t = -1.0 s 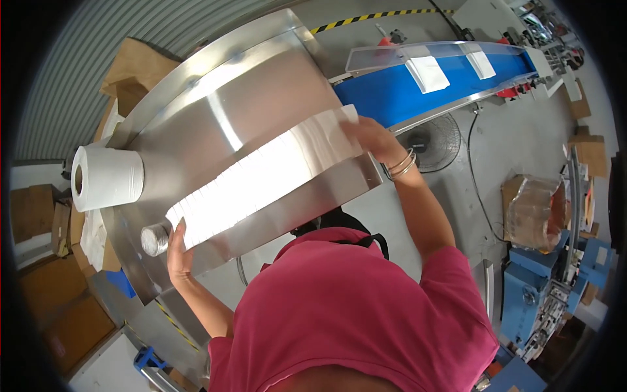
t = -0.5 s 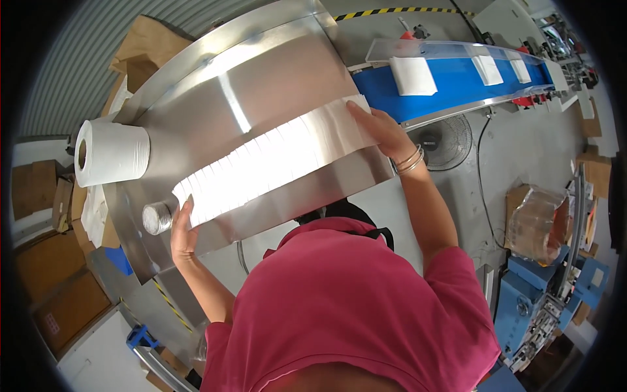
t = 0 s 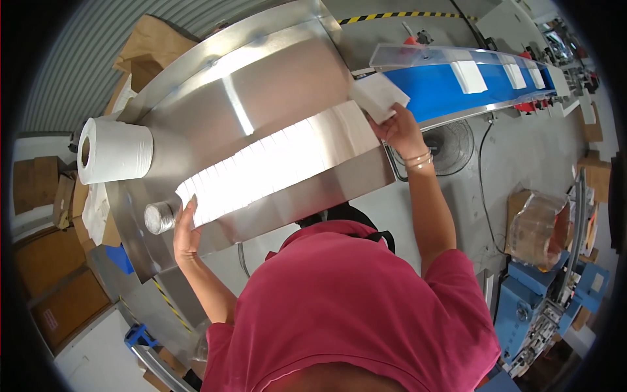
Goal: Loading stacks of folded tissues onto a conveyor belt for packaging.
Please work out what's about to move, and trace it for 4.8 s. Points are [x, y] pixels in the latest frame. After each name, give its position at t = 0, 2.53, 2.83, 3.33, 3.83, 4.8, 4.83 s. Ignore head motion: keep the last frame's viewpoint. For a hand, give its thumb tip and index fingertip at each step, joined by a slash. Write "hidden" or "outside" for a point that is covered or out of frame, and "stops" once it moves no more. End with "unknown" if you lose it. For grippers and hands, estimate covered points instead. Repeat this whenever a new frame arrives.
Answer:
long row of folded white tissues: [275, 163] [282, 154] stops
small stack of folded tissues: [379, 96] [538, 80] [538, 80] hidden hidden hidden hidden
left hand: [188, 204]/[192, 195] [216, 189]/[210, 183] [216, 186]/[212, 180] [214, 187]/[212, 182] [218, 186]/[205, 184] [211, 187]/[204, 186] [211, 187]/[205, 186]
right hand: [384, 107]/[373, 103] [354, 124]/[349, 112] [373, 106]/[362, 98] [350, 128]/[360, 129] [350, 123]/[349, 126] [362, 136]/[362, 122] [363, 136]/[366, 121]

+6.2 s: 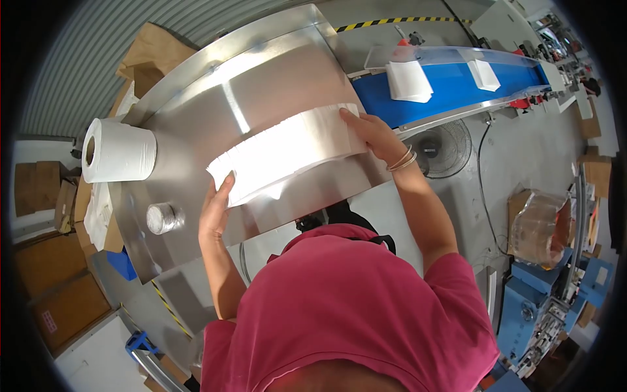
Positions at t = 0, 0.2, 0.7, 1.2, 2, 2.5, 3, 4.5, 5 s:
long row of folded white tissues: [285, 151] [286, 151] [290, 149] [297, 146] [310, 146] [309, 145] [310, 144] [318, 142] [311, 144]
small stack of folded tissues: hidden hidden hidden [372, 92] [459, 79] [459, 79] [459, 79] hidden hidden
small stack of folded tissues: hidden hidden hidden hidden [380, 91] [418, 81] [418, 81] [418, 81] hidden
small stack of folded tissues: hidden hidden hidden hidden hidden hidden [378, 91] [513, 73] [513, 73]
left hand: [229, 174]/[226, 173] [230, 175]/[225, 174] [239, 171]/[230, 172] [246, 168]/[235, 169] [266, 162]/[247, 168] [268, 162]/[253, 162] [268, 160]/[251, 163] [291, 153]/[267, 160] [292, 150]/[266, 160]
right hand: [344, 113]/[341, 126] [343, 125]/[349, 126] [345, 114]/[339, 120] [367, 104]/[354, 109] [366, 124]/[362, 115] [353, 107]/[342, 120] [380, 98]/[367, 108] [356, 113]/[344, 110] [345, 127]/[355, 121]

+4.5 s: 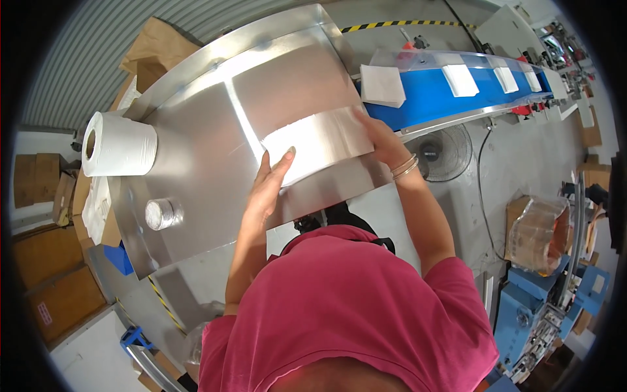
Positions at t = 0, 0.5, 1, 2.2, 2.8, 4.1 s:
long row of folded white tissues: [317, 143] [310, 145] [320, 141] [334, 139] [330, 137] [337, 148]
small stack of folded tissues: hidden hidden hidden [381, 96] [439, 83] [439, 83]
left hand: [290, 153]/[266, 159] [292, 150]/[265, 159] [308, 146]/[277, 154] [322, 146]/[298, 147] [330, 143]/[302, 142] [328, 163]/[331, 141]
right hand: [357, 115]/[345, 112] [345, 129]/[355, 123] [340, 118]/[335, 122] [383, 103]/[371, 105] [367, 120]/[362, 114] [418, 88]/[408, 86]

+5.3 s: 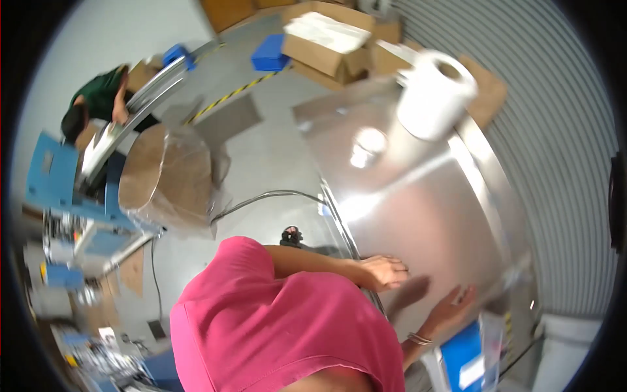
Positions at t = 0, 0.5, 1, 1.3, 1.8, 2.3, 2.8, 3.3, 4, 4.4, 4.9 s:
left hand: [395, 286]/[406, 276] [228, 131]/[235, 136] [192, 69]/[192, 78] [226, 53]/[230, 65] [288, 71]/[280, 88] [288, 227]/[283, 222] [385, 315]/[402, 311] [413, 343]/[439, 347] [417, 332]/[440, 338] stops
right hand: [461, 289]/[474, 287] [261, 124]/[264, 117] [224, 69]/[224, 71] [231, 58]/[225, 70] [284, 84]/[282, 83] [315, 234]/[297, 210] [339, 290]/[346, 290] [274, 311]/[274, 311] [292, 339]/[292, 335] [291, 326]/[291, 321] [264, 288]/[265, 283]

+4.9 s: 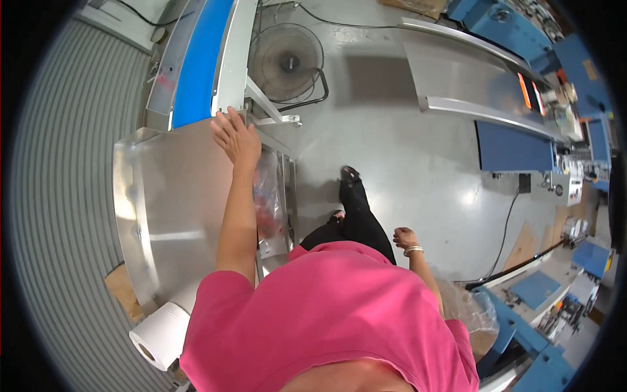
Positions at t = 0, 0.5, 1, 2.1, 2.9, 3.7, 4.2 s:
left hand: [252, 126]/[230, 110] [383, 249]/[391, 231] [402, 354]/[414, 354] outside outside outside outside
right hand: [396, 230]/[393, 232] [398, 268]/[394, 267] [376, 334]/[373, 331] [301, 362]/[301, 359] outside outside outside

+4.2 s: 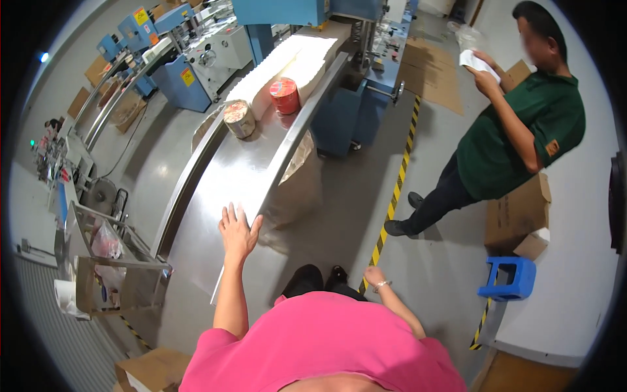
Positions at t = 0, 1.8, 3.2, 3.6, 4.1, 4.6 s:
round tin with worn patterned top: [239, 119] [253, 130] [265, 145] stops
second long row of folded white tissues: [266, 73] [266, 73] [266, 69] [272, 78] [268, 85] [269, 83]
left hand: [257, 219]/[237, 206] [247, 128]/[236, 127] [237, 106]/[238, 118] [243, 106]/[237, 118] stops
right hand: [362, 271]/[364, 274] [257, 116]/[242, 107] [267, 102]/[260, 94] [300, 38]/[297, 39] stops

